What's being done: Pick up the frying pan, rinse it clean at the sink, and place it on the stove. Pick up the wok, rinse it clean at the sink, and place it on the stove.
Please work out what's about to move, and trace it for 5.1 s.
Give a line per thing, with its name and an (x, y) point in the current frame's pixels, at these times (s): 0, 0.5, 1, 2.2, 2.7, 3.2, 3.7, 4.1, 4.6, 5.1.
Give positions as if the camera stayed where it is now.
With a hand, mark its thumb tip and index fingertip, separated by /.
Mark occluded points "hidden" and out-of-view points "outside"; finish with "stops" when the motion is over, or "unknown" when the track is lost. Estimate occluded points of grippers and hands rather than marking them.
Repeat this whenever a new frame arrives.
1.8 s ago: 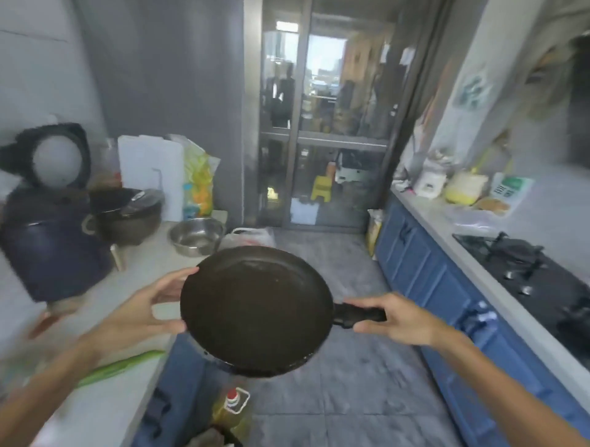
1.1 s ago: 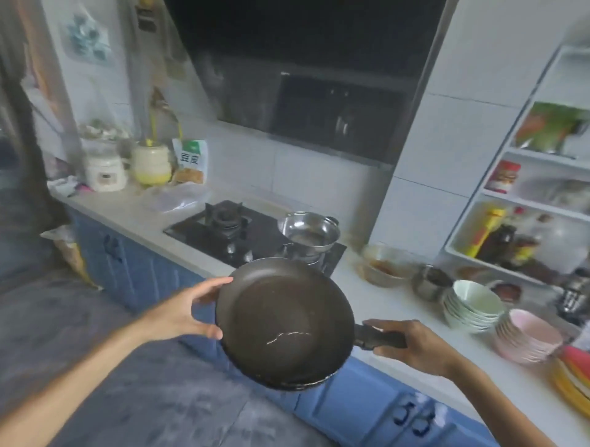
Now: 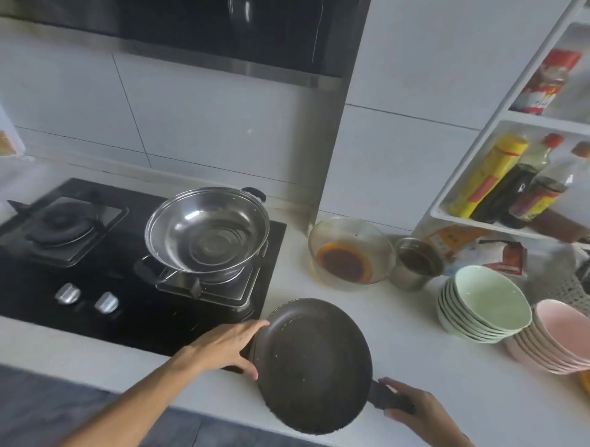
flat black frying pan: (313, 365) (323, 351) hidden hidden hidden hidden hidden hidden hidden hidden
left hand: (262, 382)/(269, 316) (281, 283)/(278, 284) unknown
right hand: (382, 412)/(377, 378) (444, 349)/(417, 317) unknown

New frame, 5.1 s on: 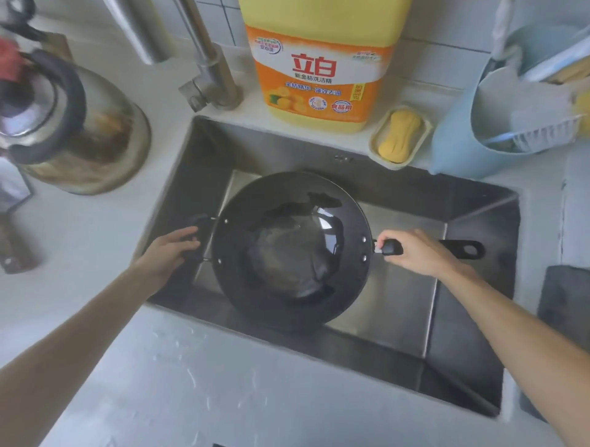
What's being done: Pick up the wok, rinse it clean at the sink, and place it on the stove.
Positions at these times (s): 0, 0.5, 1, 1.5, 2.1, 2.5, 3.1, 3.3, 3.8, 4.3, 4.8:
black wok with two handles: (291, 251) (294, 254) (298, 254) (297, 254) (294, 252) (282, 265) (311, 231) (289, 237) (272, 274) (275, 233) (263, 257)
left hand: (199, 248)/(201, 232) (207, 204)/(204, 192) (197, 92)/(197, 104) (201, 185)/(204, 159) (196, 242)/(205, 235) (170, 212)/(193, 208) (181, 237)/(193, 238) (146, 209)/(159, 203) (117, 244)/(127, 239) (107, 223)/(108, 216) (100, 228)/(113, 218)
right hand: (388, 259)/(381, 250) (382, 259)/(376, 247) (382, 262)/(376, 251) (379, 265)/(375, 252) (374, 266)/(373, 255) (375, 277)/(374, 271) (425, 249)/(425, 235) (400, 262)/(398, 252) (393, 262)/(389, 251) (408, 258)/(403, 245) (394, 250)/(391, 240)

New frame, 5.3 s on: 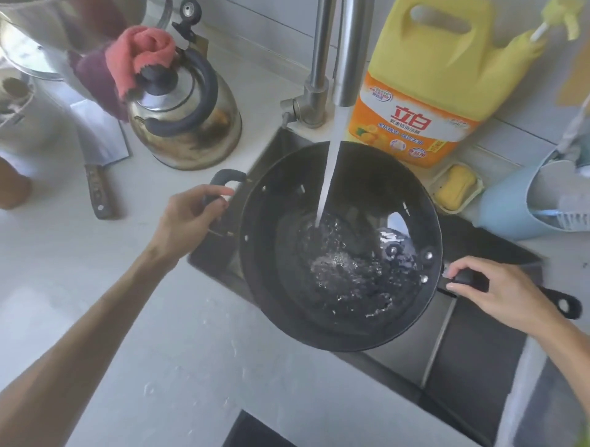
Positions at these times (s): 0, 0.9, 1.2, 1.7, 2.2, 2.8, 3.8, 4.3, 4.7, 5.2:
black wok with two handles: (341, 246) (347, 226) (348, 228) (349, 232) (350, 223) (344, 226) (354, 233) (343, 251) (330, 236) (323, 235)
left hand: (222, 200)/(234, 194) (236, 225)/(251, 212) (236, 233)/(250, 210) (232, 219)/(245, 192) (228, 222)/(243, 200) (221, 213)/(229, 212) (241, 226)/(247, 227) (231, 212)/(244, 187) (227, 205)/(235, 187) (222, 190)/(235, 186)
right hand: (449, 292)/(449, 283) (447, 264)/(445, 256) (442, 274)/(441, 269) (428, 299)/(429, 297) (427, 277)/(428, 267) (426, 280)/(429, 272) (453, 272)/(453, 266) (429, 276)/(425, 266) (410, 263)/(404, 261) (391, 257)/(395, 270)

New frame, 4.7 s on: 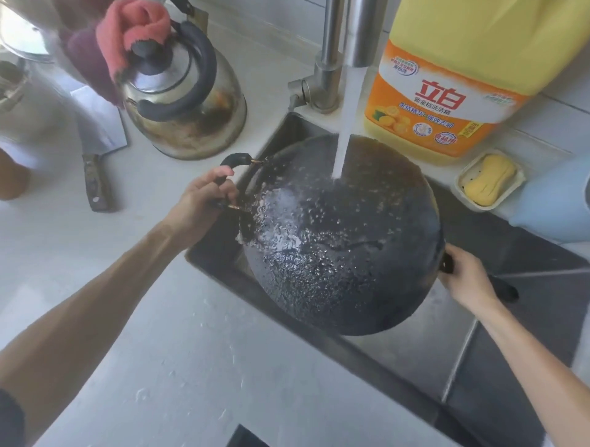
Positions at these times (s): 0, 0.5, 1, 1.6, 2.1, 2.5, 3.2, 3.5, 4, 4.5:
black wok with two handles: (342, 234) (333, 232) (351, 240) (339, 237) (342, 243) (349, 253) (357, 248) (370, 236) (360, 247) (345, 257)
left hand: (226, 197)/(235, 177) (221, 181)/(233, 176) (228, 214)/(230, 205) (224, 178)/(232, 169) (227, 201)/(222, 195) (228, 216)/(218, 206) (235, 191)/(238, 198) (241, 209)/(248, 220) (261, 205)/(262, 222) (264, 217)/(263, 231)
right hand: (434, 266)/(426, 264) (410, 258)/(415, 273) (470, 268)/(463, 267) (418, 273)/(409, 278) (436, 269)/(428, 262) (447, 303)/(442, 279) (431, 282)/(419, 274) (446, 292)/(453, 296) (459, 285)/(463, 279) (429, 279)/(437, 278)

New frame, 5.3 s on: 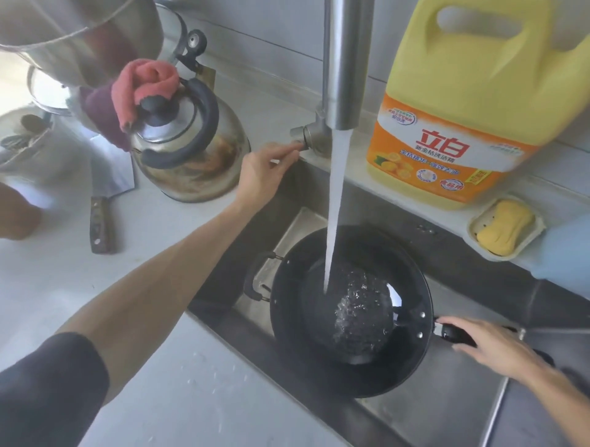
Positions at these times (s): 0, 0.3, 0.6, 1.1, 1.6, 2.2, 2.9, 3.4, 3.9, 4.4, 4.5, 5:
black wok with two handles: (351, 312) (349, 308) (352, 309) (349, 307) (354, 303) (373, 272) (550, 271) outside hidden hidden hidden hidden
left hand: (292, 155)/(297, 148) (306, 168)/(310, 148) (261, 290)/(263, 279) (263, 272)/(274, 267) (252, 284)/(268, 255) (222, 276)/(242, 232) (274, 240)/(289, 189) (312, 281)/(334, 174) unknown
right hand: (453, 352)/(437, 321) (453, 351)/(438, 325) (442, 351)/(440, 331) (437, 354)/(432, 358) (451, 362)/(444, 368) (499, 365)/(485, 375) outside outside unknown

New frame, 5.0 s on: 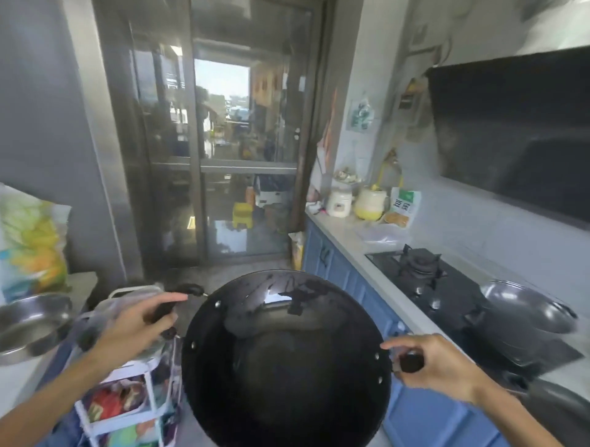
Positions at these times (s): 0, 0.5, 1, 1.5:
black wok with two handles: (287, 367) (333, 243) (355, 219) hidden
left hand: (173, 323)/(193, 303) (290, 216)/(296, 210) (325, 203)/(331, 199) unknown
right hand: (402, 382)/(381, 355) (390, 262)/(382, 250) (388, 233)/(385, 225) unknown

